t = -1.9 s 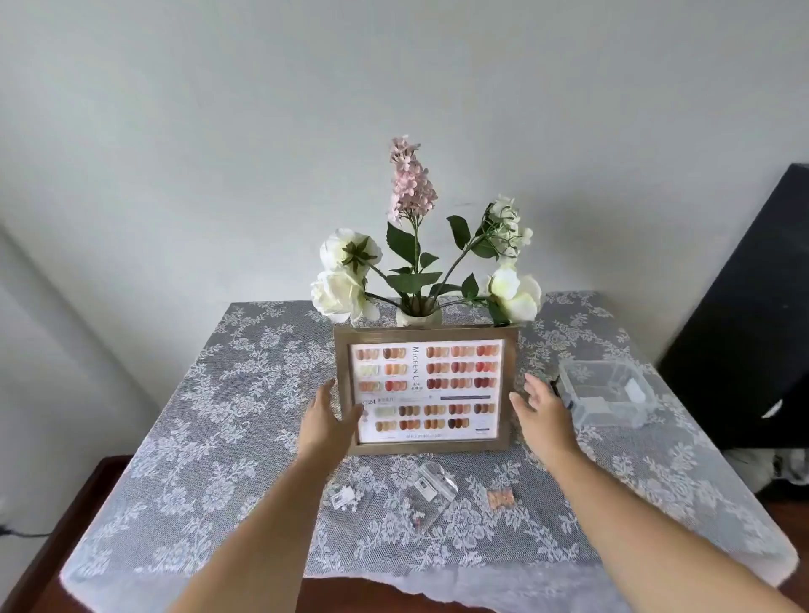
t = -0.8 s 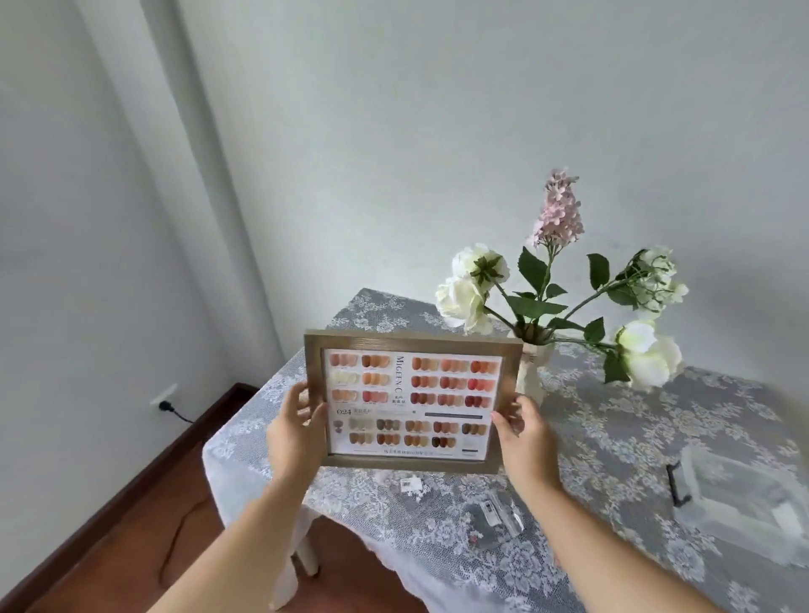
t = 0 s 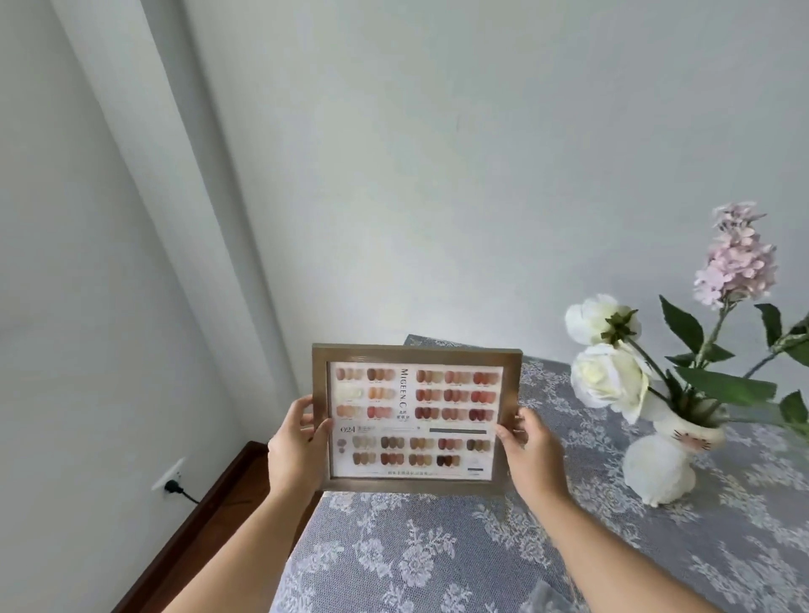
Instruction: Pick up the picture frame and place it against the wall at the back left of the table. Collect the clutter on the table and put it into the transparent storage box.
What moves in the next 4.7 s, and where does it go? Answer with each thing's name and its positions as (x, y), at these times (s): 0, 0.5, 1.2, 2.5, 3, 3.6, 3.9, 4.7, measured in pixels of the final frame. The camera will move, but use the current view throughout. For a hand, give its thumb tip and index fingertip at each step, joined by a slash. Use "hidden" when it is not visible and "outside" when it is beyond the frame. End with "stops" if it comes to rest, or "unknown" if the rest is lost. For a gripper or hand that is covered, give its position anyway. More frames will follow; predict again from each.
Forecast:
gold picture frame with nail color chart: (415, 421) (447, 349) (465, 329) (457, 328) stops
left hand: (329, 418)/(321, 399) (385, 338)/(380, 325) (413, 318)/(411, 307) (455, 425)/(441, 391) outside/(573, 549) (549, 608)/(546, 597) (591, 570)/(586, 568) outside
right hand: (497, 430)/(502, 421) (507, 357)/(514, 350) (519, 340)/(533, 336) (544, 450)/(562, 420) outside/(680, 596) outside outside outside

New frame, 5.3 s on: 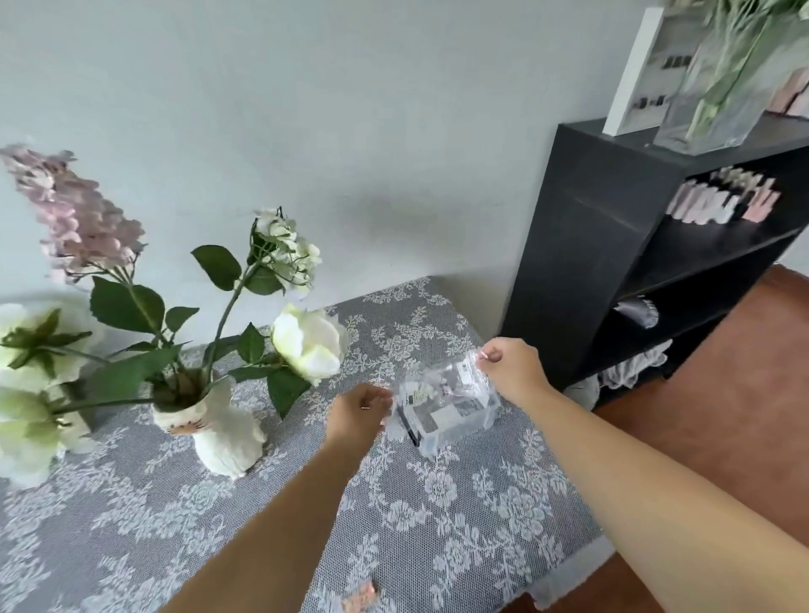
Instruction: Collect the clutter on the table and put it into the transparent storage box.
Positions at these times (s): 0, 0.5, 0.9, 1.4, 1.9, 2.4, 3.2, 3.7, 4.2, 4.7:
clear plastic bag with label: (463, 382) (440, 407) (454, 410) (454, 410) hidden hidden hidden hidden hidden hidden
small orange packet: (360, 597) (360, 597) (360, 597) (360, 597) (360, 597) (360, 578) (432, 405) (446, 414) stops
left hand: (385, 402)/(390, 399) (387, 393)/(389, 395) (418, 373)/(422, 375) (427, 386)/(422, 375) (366, 510)/(352, 483) (372, 579)/(366, 562) (436, 391)/(433, 391) (447, 428)/(411, 373) (430, 430)/(384, 380) (242, 507)/(193, 474)
right hand: (480, 360)/(478, 360) (456, 387)/(456, 390) (470, 393)/(459, 352) (480, 411)/(455, 347) (426, 451)/(386, 376) (427, 456)/(391, 382) (481, 423)/(451, 357) (480, 418)/(452, 352) (457, 418)/(436, 355) (307, 464)/(303, 407)

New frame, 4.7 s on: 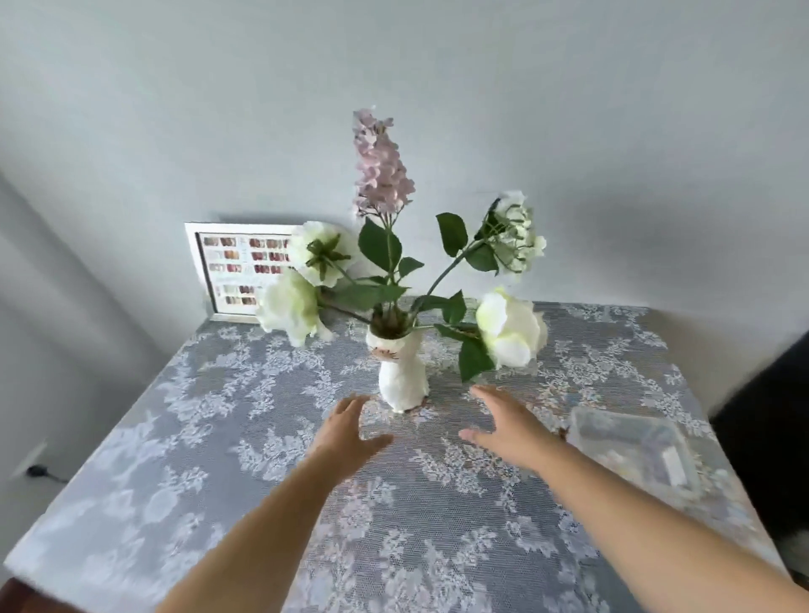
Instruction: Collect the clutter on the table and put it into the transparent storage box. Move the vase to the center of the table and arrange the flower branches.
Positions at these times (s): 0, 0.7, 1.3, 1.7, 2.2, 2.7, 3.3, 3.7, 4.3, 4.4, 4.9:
white cat vase: (399, 370) (397, 369) (402, 331) (407, 299) (406, 295) (390, 295) stops
open white rose: (291, 307) (297, 313) (311, 284) (325, 258) (331, 262) (333, 252) (348, 256) (344, 254) (372, 259) (377, 261) (386, 270)
white rose with leaves: (511, 329) (522, 330) (526, 288) (516, 251) (513, 252) (500, 247) (491, 226) (490, 244) (416, 233) (411, 236) (420, 239)
white rose with green sepals: (321, 252) (317, 251) (324, 220) (337, 197) (342, 198) (323, 190) stops
small white blossom branch: (513, 233) (521, 232) (514, 197) (512, 176) (509, 181) (489, 172) stops
pink lilac branch: (379, 167) (387, 173) (394, 142) (394, 120) (394, 128) (378, 118) stops
left hand: (396, 436)/(372, 391) (391, 401)/(382, 362) (395, 365)/(387, 328) (404, 328)/(398, 300) (405, 326)/(397, 297) (383, 335)/(377, 309) (349, 228)/(323, 181) (344, 250)/(329, 224) (359, 246)/(351, 220) (361, 249)/(354, 224) (378, 267)/(372, 242)
right hand: (457, 432)/(469, 381) (394, 404)/(423, 365) (399, 366)/(422, 335) (406, 331)/(427, 299) (406, 329)/(427, 301) (404, 328)/(421, 304) (460, 223)/(487, 197) (476, 253)/(496, 235) (410, 247)/(413, 232) (408, 246)/(410, 230) (417, 255)/(417, 239)

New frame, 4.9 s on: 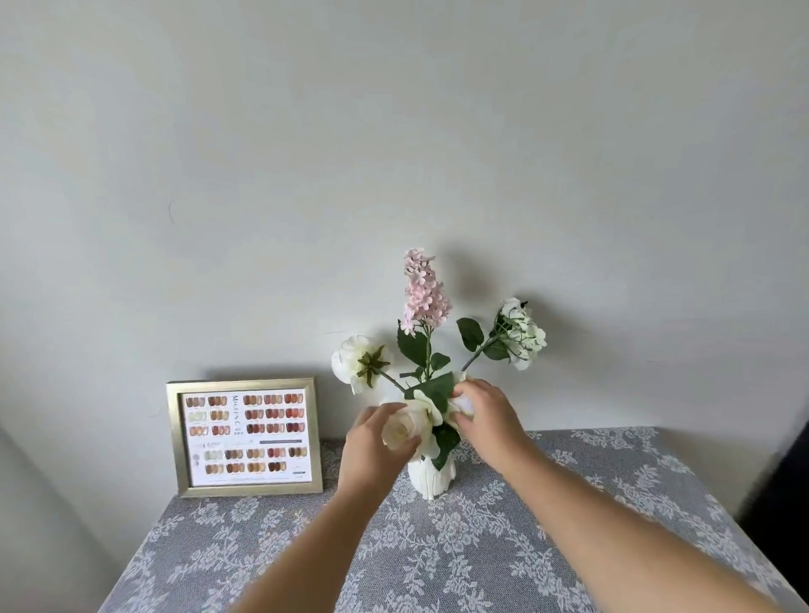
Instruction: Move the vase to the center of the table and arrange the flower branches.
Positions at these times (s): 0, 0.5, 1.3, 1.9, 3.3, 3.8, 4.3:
open white rose: (412, 426) (419, 418) (380, 414) (380, 414) (421, 435) (414, 430) (410, 422)
white rose with green sepals: (360, 363) (360, 363) (357, 355) (362, 351) (403, 382) (393, 381) (393, 370)
small white blossom branch: (520, 332) (520, 332) (518, 324) (490, 302) (438, 362) (456, 347) (439, 343)
left hand: (421, 437)/(408, 406) (430, 425)/(412, 393) (367, 367)/(339, 346) (374, 355)/(354, 344) (425, 429)/(409, 365) (425, 431)/(399, 363) (417, 438)/(403, 364)
right hand: (453, 413)/(451, 395) (449, 416)/(449, 394) (500, 338)/(523, 327) (481, 327)/(497, 314) (460, 397)/(441, 377) (472, 359)/(470, 341) (446, 362)/(441, 334)

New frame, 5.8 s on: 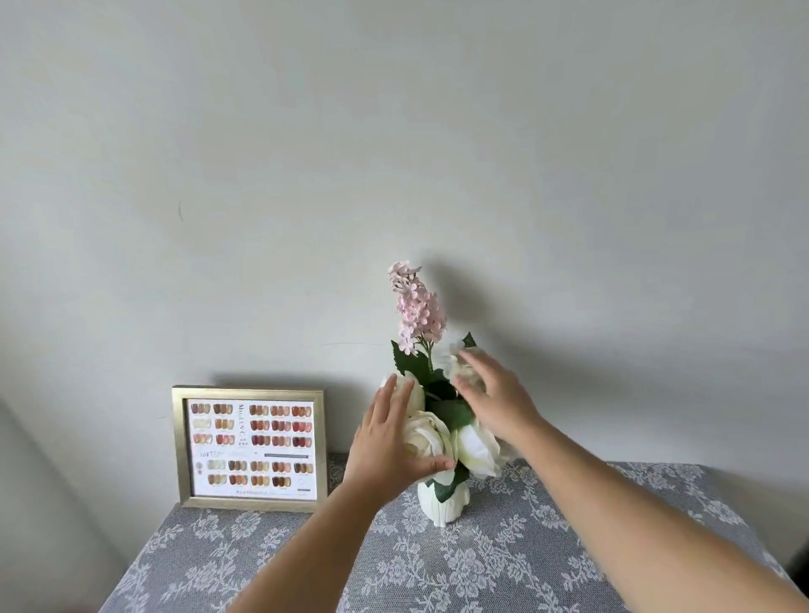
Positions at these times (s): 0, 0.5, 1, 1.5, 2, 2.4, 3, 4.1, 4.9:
small white blossom branch: (465, 368) (451, 361) (494, 382) (494, 382) (494, 382) (494, 382) (494, 382) (452, 389) (452, 372)
pink lilac branch: (416, 308) (416, 308) (402, 313) (405, 352) (401, 345) (408, 357) (419, 358) (405, 350) (405, 350)
left hand: (457, 463)/(411, 373) (451, 459)/(402, 374) (445, 459)/(397, 376) (445, 454)/(394, 378) (445, 453)/(393, 377) (445, 449)/(393, 377) (448, 445)/(394, 373) (458, 440)/(403, 395) (457, 443)/(392, 379)
right hand: (453, 374)/(455, 346) (443, 365)/(444, 349) (423, 358)/(424, 356) (425, 389)/(434, 388) (420, 380)/(423, 372) (427, 392)/(433, 385) (436, 391)/(438, 377) (458, 408)/(464, 382) (460, 382)/(462, 369)

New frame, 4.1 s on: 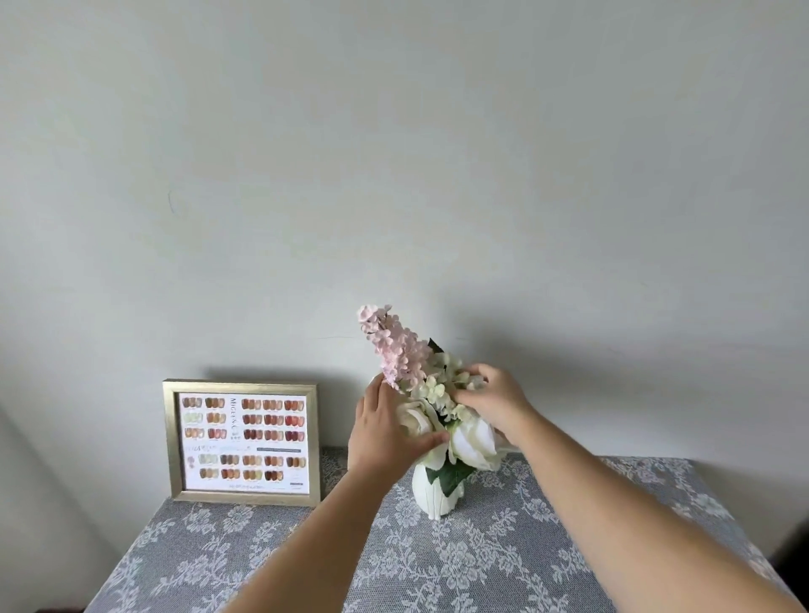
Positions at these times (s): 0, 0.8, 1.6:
white rose with green sepals: hidden (396, 399) (380, 403)
small white blossom branch: (445, 383) (446, 366) (469, 366)
left hand: (450, 434)/(397, 389) (449, 437)/(385, 373) (393, 416)/(365, 385)
right hand: (451, 402)/(457, 377) (453, 376)/(455, 363) (509, 398)/(506, 383)

